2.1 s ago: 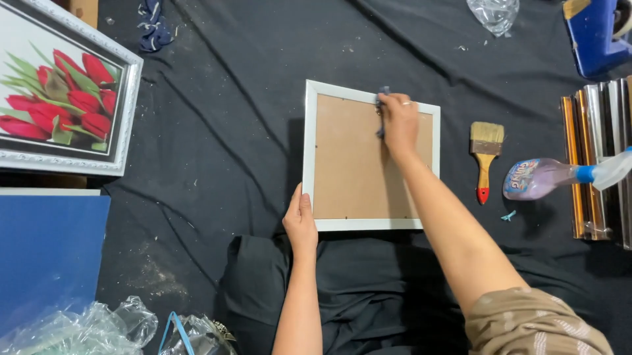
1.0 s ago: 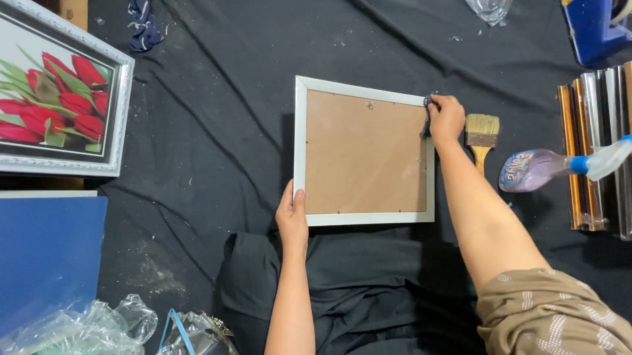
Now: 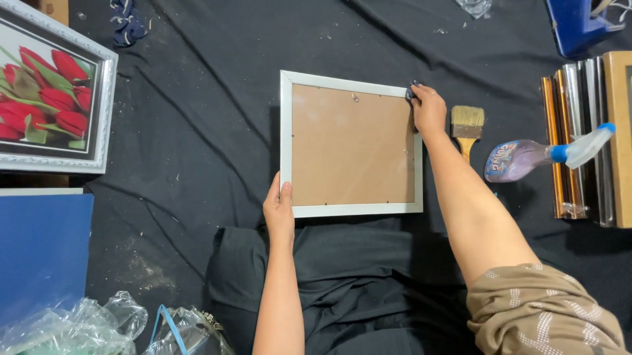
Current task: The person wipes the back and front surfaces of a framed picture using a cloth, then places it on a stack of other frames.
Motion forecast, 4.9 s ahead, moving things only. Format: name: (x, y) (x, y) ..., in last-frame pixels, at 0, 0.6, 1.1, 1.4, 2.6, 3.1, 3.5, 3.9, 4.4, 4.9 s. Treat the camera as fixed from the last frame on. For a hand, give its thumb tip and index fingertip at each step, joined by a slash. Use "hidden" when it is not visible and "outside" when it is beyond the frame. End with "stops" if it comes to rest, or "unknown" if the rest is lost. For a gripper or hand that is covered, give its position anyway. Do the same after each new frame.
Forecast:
tulip picture frame with white-edged brown back: (353, 146) (353, 150) (356, 156) (358, 155) (363, 159) (379, 168) (396, 170) (409, 181) (400, 156) (387, 158)
dark blue patterned cloth: (412, 94) (414, 185) (382, 181) (369, 155) (385, 196) (401, 208) (421, 203) (443, 165) (428, 121) (352, 137)
left hand: (289, 182)/(281, 169) (287, 181)/(283, 169) (290, 189)/(285, 176) (292, 190)/(287, 176) (297, 193)/(292, 178) (314, 197)/(305, 182) (311, 174)/(305, 165) (325, 183)/(319, 171) (300, 143)/(311, 152) (284, 125)/(293, 117)
right hand: (414, 98)/(413, 86) (408, 194)/(413, 182) (379, 183)/(373, 172) (364, 166)/(361, 155) (387, 202)/(383, 188) (405, 223)/(406, 199) (440, 201)/(420, 194) (468, 172)/(443, 154) (412, 122)/(434, 108) (334, 150)/(351, 112)

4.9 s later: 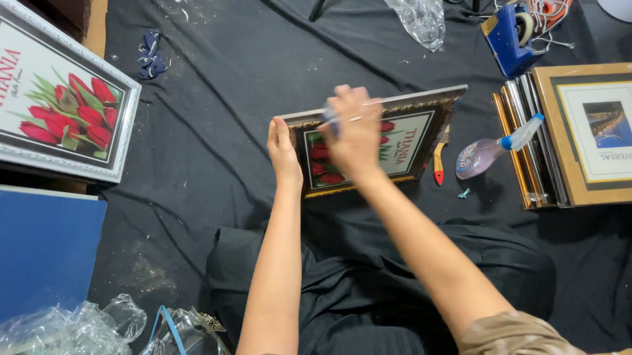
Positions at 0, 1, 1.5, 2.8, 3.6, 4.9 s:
dark blue patterned cloth: (332, 117) (370, 92) (352, 102) (387, 100) (320, 105) (365, 100)
left hand: (279, 118)/(287, 118) (273, 115)/(282, 109) (262, 116)/(297, 119) (271, 117)/(287, 107) (277, 115)/(295, 103) (282, 114)/(285, 103)
right hand: (318, 126)/(330, 99) (364, 102)/(368, 80) (349, 118)/(335, 109) (379, 117)/(374, 107) (317, 128)/(305, 118) (361, 113)/(350, 102)

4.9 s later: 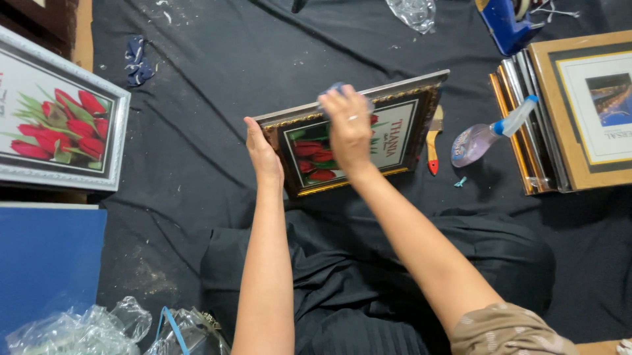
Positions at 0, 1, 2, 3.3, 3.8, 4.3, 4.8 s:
tulip picture frame with white-edged brown back: (352, 139) (350, 141) (359, 157) (372, 123) (356, 138) stops
dark blue patterned cloth: (338, 96) (303, 111) (435, 147) (370, 156) (354, 176) (312, 195) (326, 182)
left hand: (253, 116)/(259, 103) (248, 123)/(272, 107) (265, 143)/(271, 166) (333, 155)/(334, 151) (299, 174)/(309, 170) (302, 180)/(317, 177) (300, 174)/(311, 172)
right hand: (335, 108)/(321, 98) (307, 133)/(286, 121) (452, 134)/(454, 133) (361, 162)/(353, 158) (349, 196)/(344, 179) (311, 216)/(305, 189) (332, 195)/(316, 179)

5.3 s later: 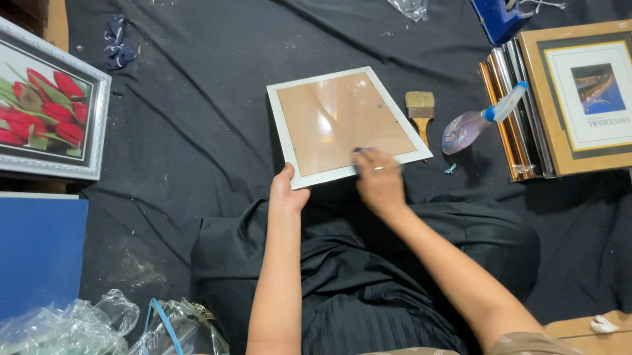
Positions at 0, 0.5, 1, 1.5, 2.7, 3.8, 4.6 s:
tulip picture frame with white-edged brown back: (343, 122) (343, 122) (340, 124) (332, 126) (300, 130) (334, 128) (325, 134)
dark blue patterned cloth: (359, 159) (366, 156) (304, 172) (389, 154) (380, 158) (319, 164) (285, 179)
left hand: (289, 160)/(294, 155) (285, 161)/(291, 156) (281, 165)/(290, 162) (267, 159)/(277, 154) (307, 167)/(296, 153) (263, 172)/(279, 180) (265, 175)/(271, 183)
right hand: (366, 174)/(355, 154) (379, 158)/(368, 151) (298, 185)/(285, 176) (399, 160)/(390, 151) (389, 166)/(390, 146) (328, 167)/(318, 162) (294, 195)/(272, 176)

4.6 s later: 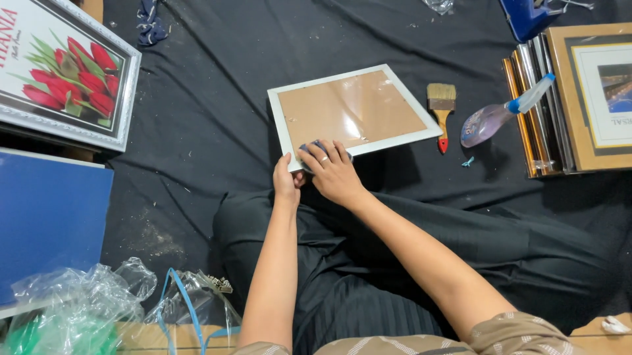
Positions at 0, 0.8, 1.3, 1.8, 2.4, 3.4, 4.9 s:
dark blue patterned cloth: (311, 155) (324, 157) (306, 164) (366, 143) (385, 139) (359, 144) (298, 167)
left hand: (289, 153)/(294, 161) (287, 155)/(290, 167) (288, 158)/(290, 168) (287, 153)/(291, 166) (286, 154)/(290, 166) (282, 152)/(283, 165) (279, 153)/(281, 163)
right hand: (318, 172)/(300, 151) (340, 168)/(323, 150) (316, 180)/(300, 157) (379, 156)/(366, 137) (393, 150)/(383, 132) (371, 149)/(357, 141) (303, 170)/(291, 153)

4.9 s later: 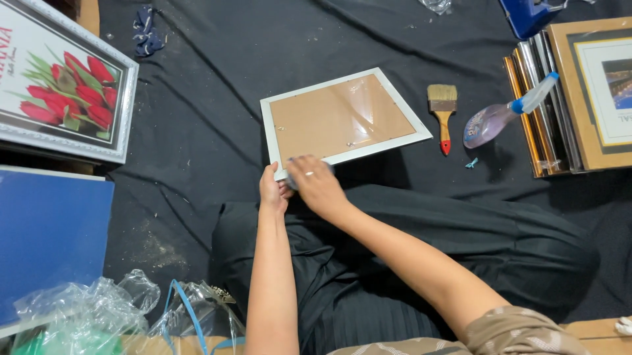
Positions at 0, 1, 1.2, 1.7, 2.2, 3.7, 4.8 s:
tulip picture frame with white-edged brown back: (342, 120) (348, 127) (343, 134) (342, 136) (374, 140) (369, 122) (367, 121)
dark blue patterned cloth: (296, 177) (408, 153) (400, 168) (438, 158) (452, 159) (364, 175) (352, 175)
left hand: (276, 162)/(279, 172) (264, 157)/(289, 169) (355, 161)/(360, 170) (376, 160)/(346, 160) (373, 174)/(360, 164) (324, 168)/(330, 177) (314, 166)/(320, 176)
right hand: (301, 179)/(288, 162) (417, 151)/(407, 145) (409, 168)/(399, 164) (439, 154)/(438, 147) (462, 145)/(439, 142) (367, 183)/(360, 163) (359, 181)/(346, 171)

